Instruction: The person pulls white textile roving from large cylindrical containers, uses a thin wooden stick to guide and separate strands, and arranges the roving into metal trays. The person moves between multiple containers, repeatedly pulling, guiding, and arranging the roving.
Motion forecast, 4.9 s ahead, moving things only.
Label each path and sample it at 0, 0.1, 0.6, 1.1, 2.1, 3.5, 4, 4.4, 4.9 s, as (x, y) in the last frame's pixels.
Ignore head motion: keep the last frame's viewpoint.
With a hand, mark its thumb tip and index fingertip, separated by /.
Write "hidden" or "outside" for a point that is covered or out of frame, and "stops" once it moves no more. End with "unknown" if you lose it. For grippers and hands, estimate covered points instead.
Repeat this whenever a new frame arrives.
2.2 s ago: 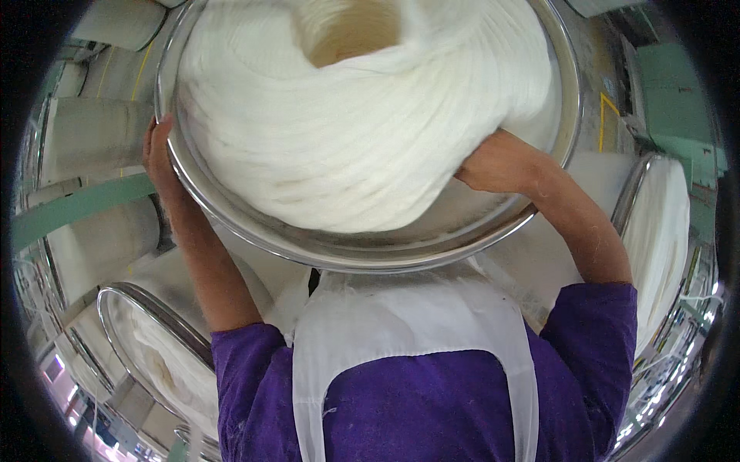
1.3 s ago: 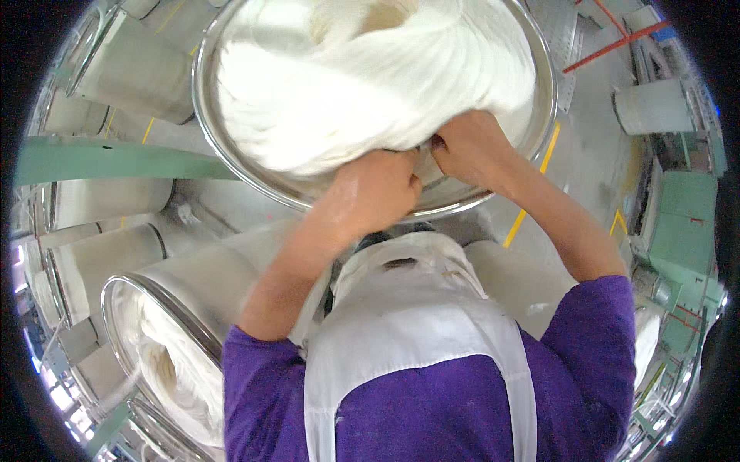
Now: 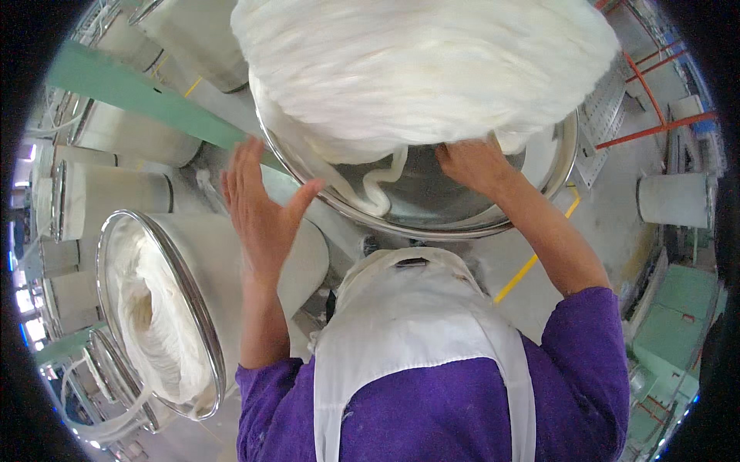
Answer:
coil of white roving: (422, 69) (419, 68) (412, 73) (421, 93) (411, 67) stops
tall can full of white roving: hidden hidden hidden hidden hidden (526, 440) (531, 438) (544, 408) (544, 402)
white roving strand: (379, 185) (379, 185) (260, 201) (310, 249) (395, 210) (385, 210) (380, 236) (376, 226) (373, 221)
left hand: (302, 180)/(272, 153) (296, 152)/(258, 126) (217, 204)/(223, 189) (289, 296)/(298, 291) (404, 255)/(416, 250) (417, 243)/(426, 231) (404, 263)/(407, 249) (403, 264)/(409, 246) (403, 269)/(404, 245)
right hand: (443, 151)/(442, 136) (440, 151)/(440, 137) (436, 154)/(427, 140) (426, 166)/(414, 147) (461, 196)/(467, 195) outside (476, 449)/(477, 458) (534, 346)/(557, 349) (454, 414)/(478, 405)

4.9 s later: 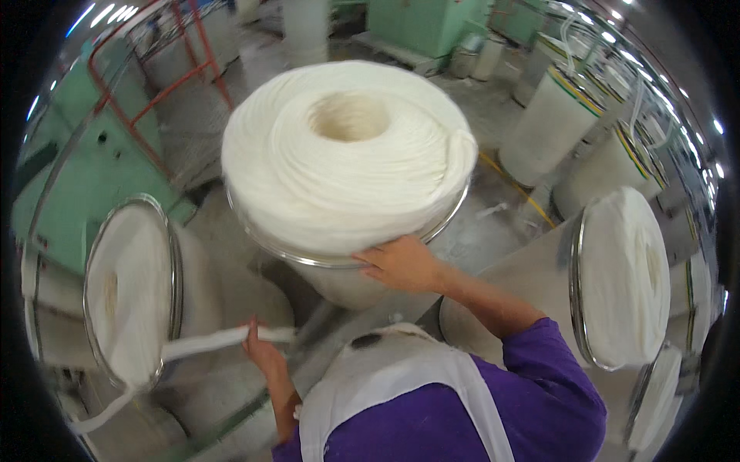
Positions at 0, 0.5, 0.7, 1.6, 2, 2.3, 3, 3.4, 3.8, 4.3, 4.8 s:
tall can full of white roving: (349, 179) (321, 197) (299, 215) stops
white roving strand: (225, 340) (229, 344) (231, 345) (244, 337) (243, 343) (243, 345) (238, 346) (238, 347) (240, 352) (229, 354) (220, 359)
white roving strand: hidden (420, 213) (420, 213) (368, 276) (375, 273) (377, 275) (369, 276) (370, 275) (371, 278) (336, 308) (327, 358)
left hand: (252, 322)/(246, 319) (244, 335)/(249, 324) (259, 335)/(256, 325) (301, 333)/(311, 323) (307, 328)/(304, 315) (313, 333)/(302, 318) (307, 329)/(299, 310) (287, 322)/(294, 307) (303, 330)/(287, 308) (290, 332)/(280, 310) (296, 342)/(301, 327)
right hand: (362, 278)/(352, 253) (286, 291)/(263, 261) (345, 286)/(331, 273) (332, 313)/(328, 309) (341, 318)/(330, 296) (330, 330)/(332, 315) (322, 324)/(325, 310) (330, 305)/(332, 302) (339, 327)/(333, 316) (413, 333)/(410, 330) (249, 357)/(269, 354)

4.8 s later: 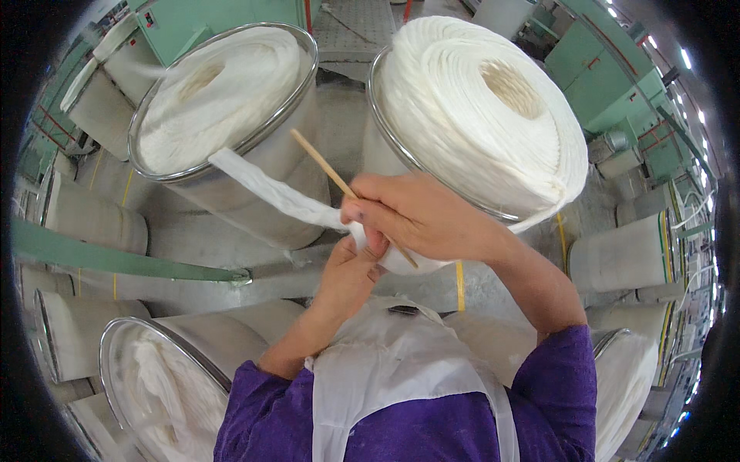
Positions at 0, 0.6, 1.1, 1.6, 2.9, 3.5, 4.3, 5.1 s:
tall can full of white roving: (619, 375) (619, 375) (619, 375) (619, 375) (619, 375) (619, 375) (582, 412) (533, 454)
thin wooden stick: (350, 194) (333, 170) (317, 170) (304, 156) (291, 141) (444, 241) hidden hidden
white roving strand: (283, 196) (279, 193) (269, 172) (258, 156) (256, 140) (297, 181) (305, 227) (305, 227)
white roving strand: (428, 264) (443, 245) (437, 222) (425, 212) (389, 237) (470, 217) (421, 234) (421, 234)
left hand: (377, 237)/(389, 227) (402, 245)/(402, 237) (390, 231)/(397, 221) (379, 215)/(393, 207) (344, 192)/(370, 202) (328, 205)/(331, 205) (453, 402)/(455, 393) outside/(444, 455)
right hand: (357, 204)/(366, 221) (346, 200)/(344, 186) (334, 203)/(327, 184) (320, 192)/(320, 176) (286, 163)/(301, 156) (456, 268)/(462, 264) outside (507, 451)/(523, 441)

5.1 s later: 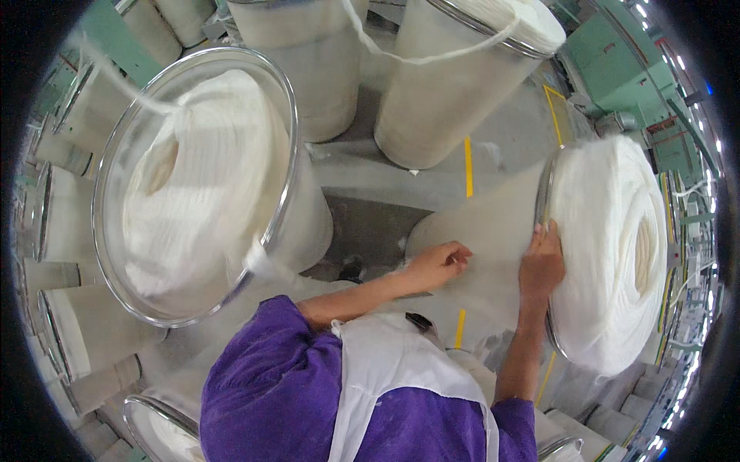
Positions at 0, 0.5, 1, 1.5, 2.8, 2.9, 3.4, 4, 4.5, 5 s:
tall can full of white roving: (567, 254) (572, 318) (542, 297) (545, 247) (495, 216) stops
thin wooden stick: hidden hidden (448, 398) (407, 287) (357, 338) (362, 323) (401, 329) (414, 334) (396, 305) (409, 292)
white roving strand: (272, 268) (272, 268) (272, 268) (272, 268) (272, 268) (272, 268) (282, 253) (297, 252) (297, 289) (310, 297)
white roving strand: hidden hidden hidden (579, 326) (401, 347) (405, 318) (444, 272) (444, 257) (447, 259) (454, 250)
left hand: (463, 266)/(465, 255) (488, 313)/(474, 273) (445, 340)/(415, 285) (477, 257)/(497, 213) (334, 348)/(335, 320) (321, 339)/(327, 309) (302, 276)/(288, 253) (339, 298)/(344, 294) (360, 320)/(368, 299) (348, 324)/(364, 308)
right hand: (538, 230)/(551, 222) (489, 369)/(500, 353) (461, 381)/(462, 369) (429, 288)/(439, 272) (334, 360)/(335, 337) (339, 339)/(343, 330) (376, 316)/(365, 315) (387, 319)/(381, 316) (363, 319)/(372, 292) (370, 295)/(380, 274)

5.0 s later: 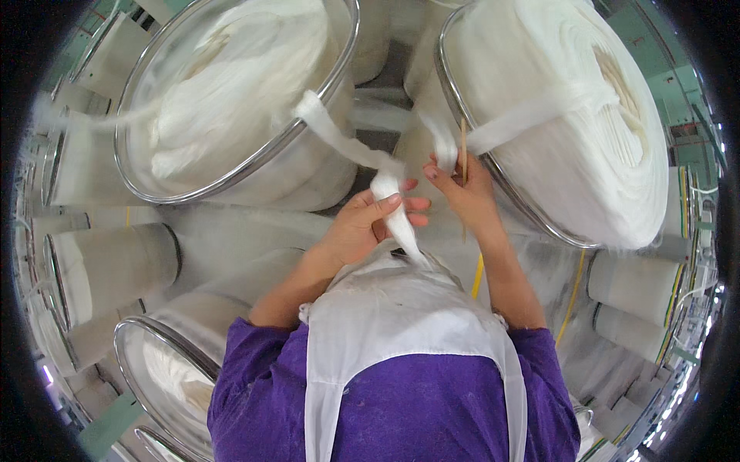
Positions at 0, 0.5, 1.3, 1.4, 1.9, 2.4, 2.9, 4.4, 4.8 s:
thin wooden stick: (464, 173) (454, 205) (442, 225) (443, 222) (486, 193) (431, 112) (432, 143) (404, 128) (391, 122)
white roving strand: (364, 156) (336, 160) (337, 156) (337, 154) (335, 144) (359, 160) (347, 161) (347, 151) (346, 149)
white roving strand: (515, 121) (507, 132) (502, 138) (503, 140) (508, 134) (528, 122) (533, 114) stops
left hand: (397, 201)/(413, 191) (392, 189)/(401, 173) (378, 177)/(394, 171) (373, 171)/(394, 164) (395, 175)/(397, 140) (442, 224)/(449, 210) (437, 226)/(433, 207) (434, 209)/(447, 197) (434, 203)/(449, 199)
right hand: (425, 170)/(434, 156) (410, 212)/(422, 192) (413, 234)/(419, 230) (413, 228)/(419, 231) (455, 195)/(445, 187) (407, 106)/(384, 137) (427, 171)/(410, 148) (408, 185)/(408, 169) (406, 181)/(404, 169)

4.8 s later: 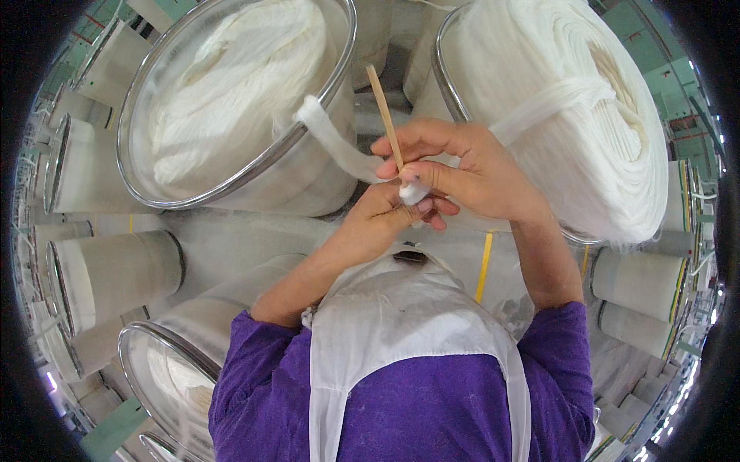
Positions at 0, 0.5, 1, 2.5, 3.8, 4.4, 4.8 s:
tall can full of white roving: hidden hidden hidden hidden (553, 456) outside outside
thin wooden stick: (387, 125) (379, 119) (412, 114) (391, 220) (503, 283) (539, 388) (545, 420)
white roving strand: (345, 152) (343, 153) (345, 153) (337, 159) (379, 220) (361, 194) (361, 194)
white roving strand: (532, 113) (528, 113) (531, 115) (497, 139) (501, 183) (471, 178) (471, 178)
left hand: (433, 204)/(448, 199) (429, 199)/(434, 209) (423, 192)/(428, 196) (348, 165)/(398, 169) (261, 163)/(272, 158) (439, 357)/(444, 354) (453, 418)/(458, 412)
right hand: (404, 182)/(401, 170) (392, 167)/(377, 139) (394, 153)/(389, 142) (373, 229)/(380, 208) (495, 304)/(496, 296) (549, 432)/(549, 427) (533, 425)/(539, 424)

